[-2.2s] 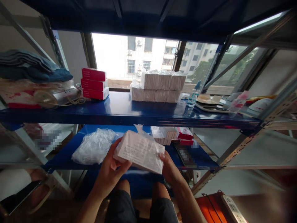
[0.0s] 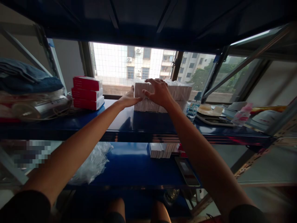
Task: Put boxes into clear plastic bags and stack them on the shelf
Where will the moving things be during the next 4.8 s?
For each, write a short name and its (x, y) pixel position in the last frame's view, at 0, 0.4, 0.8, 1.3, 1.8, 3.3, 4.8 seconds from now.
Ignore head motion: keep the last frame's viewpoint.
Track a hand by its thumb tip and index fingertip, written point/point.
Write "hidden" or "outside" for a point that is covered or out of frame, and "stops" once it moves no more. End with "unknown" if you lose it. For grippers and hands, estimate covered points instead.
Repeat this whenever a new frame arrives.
clear plastic bag: hidden hidden (104, 156) (97, 157) (94, 160) (129, 162) (130, 166)
left hand: (145, 99)/(137, 86) (138, 171)/(144, 166) (118, 166)/(121, 164) (119, 168)/(123, 167) (100, 166)/(99, 163) (126, 171)/(127, 172) (116, 172)/(121, 171)
right hand: (144, 90)/(145, 82) (148, 148)/(145, 151) (129, 158)/(128, 163) (128, 161)/(128, 165) (128, 161)/(128, 165) (143, 165)/(142, 167) (147, 166)/(148, 161)

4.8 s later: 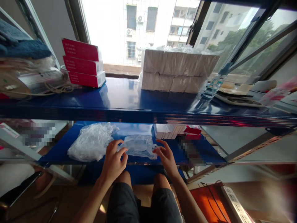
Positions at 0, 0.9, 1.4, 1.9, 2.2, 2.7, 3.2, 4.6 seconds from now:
clear plastic bag: (138, 146) (139, 148) (140, 150) (140, 147) (140, 149) (139, 152) (140, 145) (138, 148)
left hand: (124, 151)/(129, 151) (138, 159)/(140, 147) (141, 160)/(142, 162) (136, 145)/(136, 144) (137, 151)/(131, 156) (132, 166)/(135, 147) (137, 150)/(137, 151) (134, 151)/(138, 146)
right hand: (156, 147)/(156, 142) (145, 162)/(138, 159) (150, 151)/(148, 142) unknown

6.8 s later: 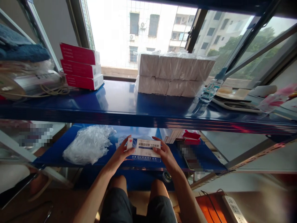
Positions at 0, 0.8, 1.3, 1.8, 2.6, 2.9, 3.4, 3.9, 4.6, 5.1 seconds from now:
clear plastic bag: (124, 142) (124, 142) (124, 142) (124, 142) (124, 142) (124, 142) (135, 143) (134, 145) (138, 153) (139, 151)
stack of white and blue boxes: (144, 149) (138, 147) (139, 147) (142, 153) (133, 143) (133, 144) (133, 144) (133, 144) (138, 155) (139, 154)
left hand: (134, 147)/(131, 134) (123, 150)/(130, 146) (132, 147)/(129, 133) (131, 141)/(134, 144) (126, 150)/(126, 135) (122, 145)/(122, 134) (122, 136)/(124, 133) (132, 136)/(133, 129) (140, 137)/(141, 134) (140, 133)/(138, 133)
right hand: (153, 147)/(152, 137) (154, 149)/(153, 143) (154, 143)/(154, 131) (152, 137)/(149, 146) (142, 151)/(143, 135) (148, 146)/(146, 132) (152, 134)/(152, 129) (145, 136)/(140, 133) (141, 138)/(139, 140) (142, 135)/(141, 138)

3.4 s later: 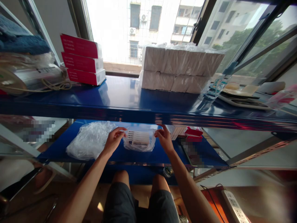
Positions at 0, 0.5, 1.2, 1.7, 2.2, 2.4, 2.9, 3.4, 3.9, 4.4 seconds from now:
clear plastic bag: (139, 140) (140, 142) (144, 150) (144, 148) (140, 150) (138, 151) (142, 145) (140, 144) (139, 146) (137, 146)
stack of white and blue boxes: (139, 139) (139, 139) (144, 152) (144, 151) (139, 153) (137, 154) (141, 147) (140, 146) (138, 146) (137, 147)
left hand: (125, 133)/(126, 130) (135, 133)/(136, 126) (144, 134)/(145, 131) (143, 130)/(141, 130) (143, 137)/(142, 134) (139, 136)/(143, 137) (136, 133)/(140, 134) (130, 139)/(128, 142) (130, 145)/(126, 149) (126, 151)/(124, 147)
right hand: (155, 131)/(155, 126) (148, 133)/(144, 130) (145, 135)/(142, 136) (146, 132)/(145, 135) (143, 137)/(144, 139) (142, 135)/(136, 132) (141, 133)/(140, 132) (145, 131)/(146, 134) (146, 133)/(147, 137) (147, 145)/(151, 136)

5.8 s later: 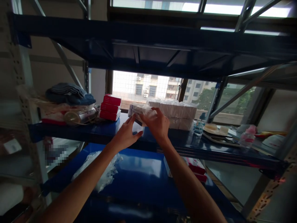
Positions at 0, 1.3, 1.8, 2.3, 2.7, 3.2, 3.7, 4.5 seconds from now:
clear plastic bag: (141, 115) (142, 114) (141, 117) (137, 117) (151, 123) (151, 125) (151, 123) (157, 123)
stack of white and blue boxes: (140, 116) (141, 117) (141, 119) (137, 119) (150, 125) (151, 126) (150, 125) (156, 125)
left hand: (141, 130)/(138, 115) (143, 120)/(142, 114) (136, 120)/(141, 115) (134, 119)/(132, 111) (147, 116)/(147, 111) (148, 116)/(150, 114) (145, 113)/(143, 112) (153, 113)/(149, 110)
right hand: (141, 115)/(151, 110) (141, 125)/(143, 119) (137, 124)/(143, 112) (135, 122)/(142, 113) (154, 126)/(160, 113) (157, 115)/(156, 115) (158, 108)/(160, 111) (157, 126)/(163, 114)

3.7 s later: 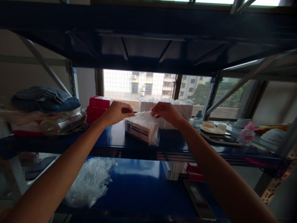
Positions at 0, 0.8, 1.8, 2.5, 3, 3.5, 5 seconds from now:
clear plastic bag: (143, 127) (150, 126) (176, 96) stops
stack of white and blue boxes: (142, 129) (149, 128) (176, 97) stops
left hand: (135, 116)/(133, 115) (145, 116)/(142, 111) (166, 101)/(165, 94) (177, 127)/(183, 119) (143, 179)/(147, 176) (132, 184)/(137, 183) (102, 189)/(104, 178)
right hand: (149, 110)/(153, 112) (150, 131)/(156, 116) (168, 95)/(177, 90) (182, 115)/(178, 114) (155, 174)/(152, 173) (144, 178)/(142, 181) (124, 165)/(124, 164)

